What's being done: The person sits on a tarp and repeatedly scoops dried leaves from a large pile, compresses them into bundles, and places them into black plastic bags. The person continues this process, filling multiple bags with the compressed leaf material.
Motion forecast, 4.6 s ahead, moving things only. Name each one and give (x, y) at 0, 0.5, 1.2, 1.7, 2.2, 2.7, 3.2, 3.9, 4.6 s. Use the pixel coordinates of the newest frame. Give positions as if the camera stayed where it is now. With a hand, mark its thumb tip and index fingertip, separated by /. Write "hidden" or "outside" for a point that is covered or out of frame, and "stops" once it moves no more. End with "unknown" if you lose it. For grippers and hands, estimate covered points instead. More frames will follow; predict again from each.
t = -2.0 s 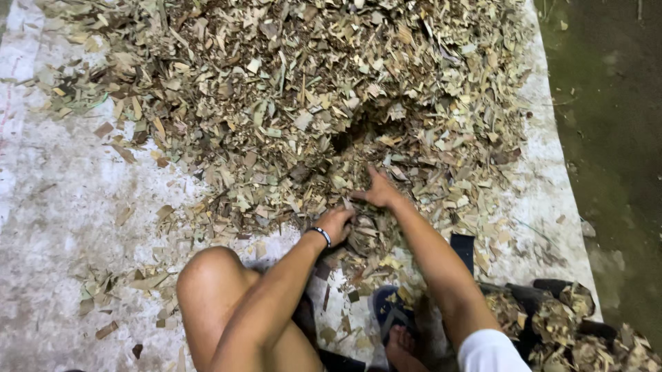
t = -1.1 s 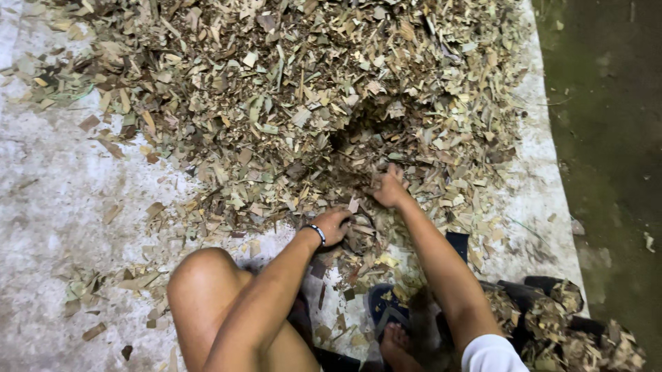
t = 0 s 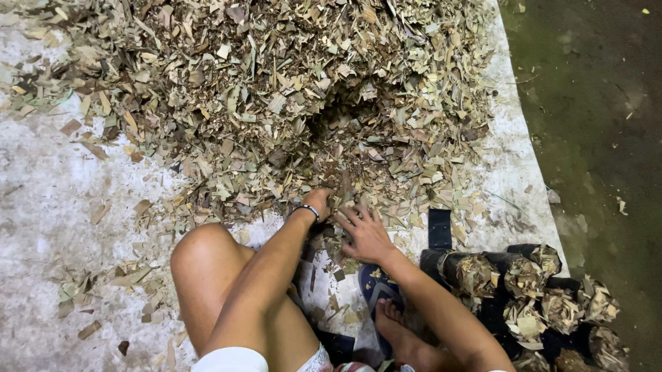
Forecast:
left hand: (328, 208)/(334, 191) (328, 207)/(329, 203) (323, 196)/(328, 195) (329, 202)/(327, 195) (328, 201)/(333, 184) (331, 198)/(331, 186) (328, 195)/(333, 186) (325, 192)/(327, 183) (327, 213)/(319, 194)
right hand: (346, 246)/(341, 216) (333, 248)/(337, 220) (345, 249)/(334, 216) (333, 245)/(336, 221) (347, 202)/(358, 180) (343, 207)/(341, 199) (330, 237)/(336, 206) (334, 238)/(337, 201) (346, 219)/(346, 204)

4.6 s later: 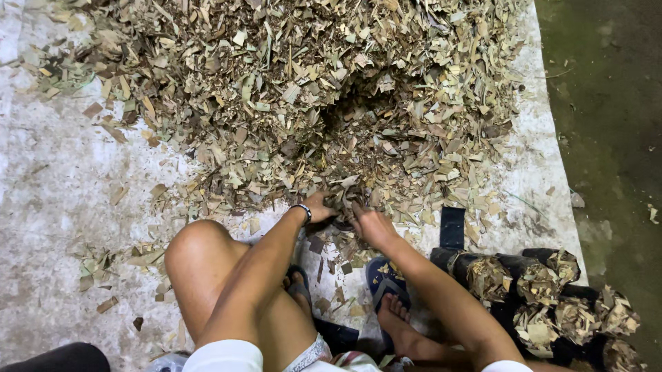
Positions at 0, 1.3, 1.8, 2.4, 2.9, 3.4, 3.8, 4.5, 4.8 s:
left hand: (337, 214)/(330, 194) (340, 210)/(331, 204) (344, 202)/(342, 199) (338, 200)/(338, 194) (341, 196)/(344, 194) (344, 195)/(340, 186) (347, 192)/(343, 188) (347, 190)/(351, 190) (350, 197)/(350, 190)
right hand: (356, 222)/(357, 206) (337, 243)/(340, 219) (362, 211)/(362, 210) (343, 236)/(341, 209) (335, 237)/(346, 209) (363, 201)/(355, 189) (353, 221)/(357, 193) (340, 230)/(355, 199) (351, 228)/(364, 196)

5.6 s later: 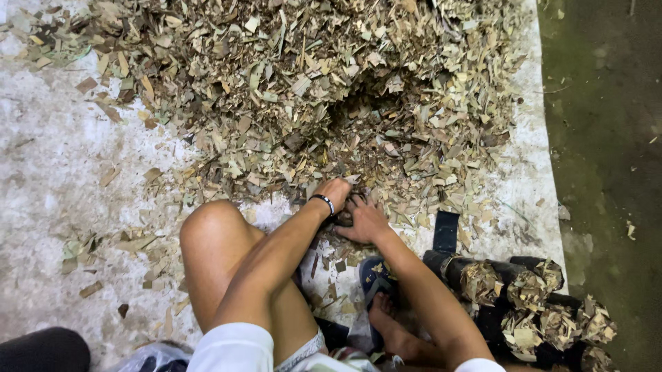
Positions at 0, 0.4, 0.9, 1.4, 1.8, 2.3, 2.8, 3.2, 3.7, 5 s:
left hand: (339, 195)/(344, 193) (344, 192)/(333, 186) (337, 196)/(336, 190) (335, 193)/(336, 192) (340, 201)/(333, 186) (334, 204)/(329, 199) (342, 191)/(332, 196) (317, 203)/(318, 196) (336, 204)/(320, 190) (337, 204)/(338, 191)
right hand: (338, 233)/(347, 202) (349, 224)/(353, 196) (344, 237)/(343, 207) (330, 231)/(345, 204) (347, 223)/(351, 199) (349, 224)/(338, 201) (351, 222)/(339, 206) (353, 209)/(348, 195) (342, 226)/(336, 206) (360, 210)/(356, 202)

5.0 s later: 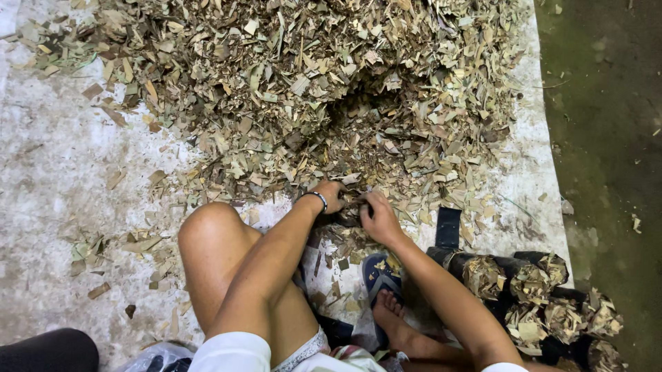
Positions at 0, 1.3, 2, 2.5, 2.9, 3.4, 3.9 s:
black plastic bag with dried leaves: (349, 209) (345, 210) (347, 207) (341, 206) (339, 208) (345, 209) (336, 217)
left hand: (343, 204)/(344, 191) (341, 197)/(338, 195) (337, 193)/(339, 191) (336, 205)/(338, 195) (334, 197)/(341, 189) (339, 201)/(346, 189) (344, 218)/(331, 204)
right hand: (366, 209)/(362, 201) (333, 231)/(340, 212) (355, 201)/(353, 191) (346, 204)/(347, 197) (339, 228)/(339, 213) (351, 220)/(346, 214) (339, 215)/(341, 200)

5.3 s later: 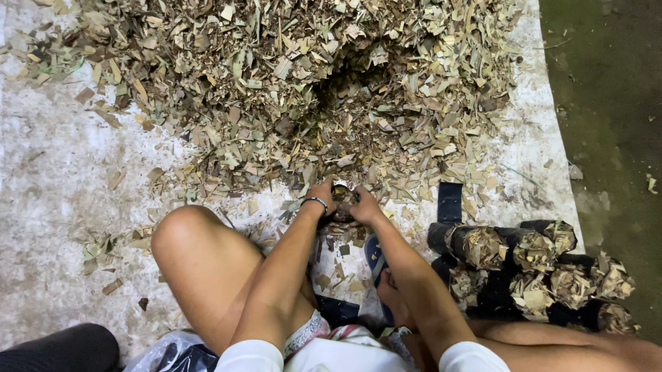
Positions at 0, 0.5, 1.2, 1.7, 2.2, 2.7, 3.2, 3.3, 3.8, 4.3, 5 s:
left hand: (334, 205)/(329, 184) (337, 204)/(325, 196) (326, 197)/(330, 176) (346, 189)/(338, 171) (328, 193)/(330, 183) (344, 197)/(324, 188) (325, 194)/(325, 183) (325, 196)/(326, 183) (337, 205)/(329, 191) (332, 202)/(327, 193) (344, 198)/(332, 186)
right hand: (342, 206)/(354, 189) (346, 194)/(351, 178) (348, 195)/(350, 183) (351, 197)/(363, 188) (348, 200)/(355, 181) (342, 198)/(351, 186) (344, 203)/(351, 179) (344, 203)/(352, 178) (340, 209)/(358, 212) (351, 204)/(348, 187) (351, 199)/(356, 184)

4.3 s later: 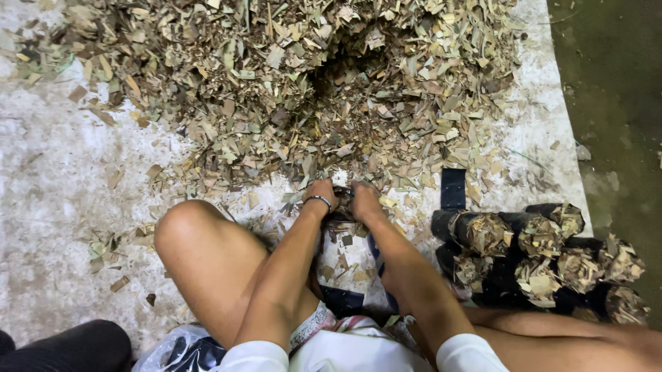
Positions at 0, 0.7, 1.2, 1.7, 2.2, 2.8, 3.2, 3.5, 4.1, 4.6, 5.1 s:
left hand: (335, 199)/(330, 190) (347, 194)/(335, 183) (337, 197)/(333, 182) (336, 200)/(334, 182) (344, 188)/(329, 170) (344, 197)/(330, 181) (334, 200)/(331, 183) (336, 202)/(332, 190) (328, 192)/(328, 184) (329, 196)/(328, 183) (341, 192)/(331, 170)

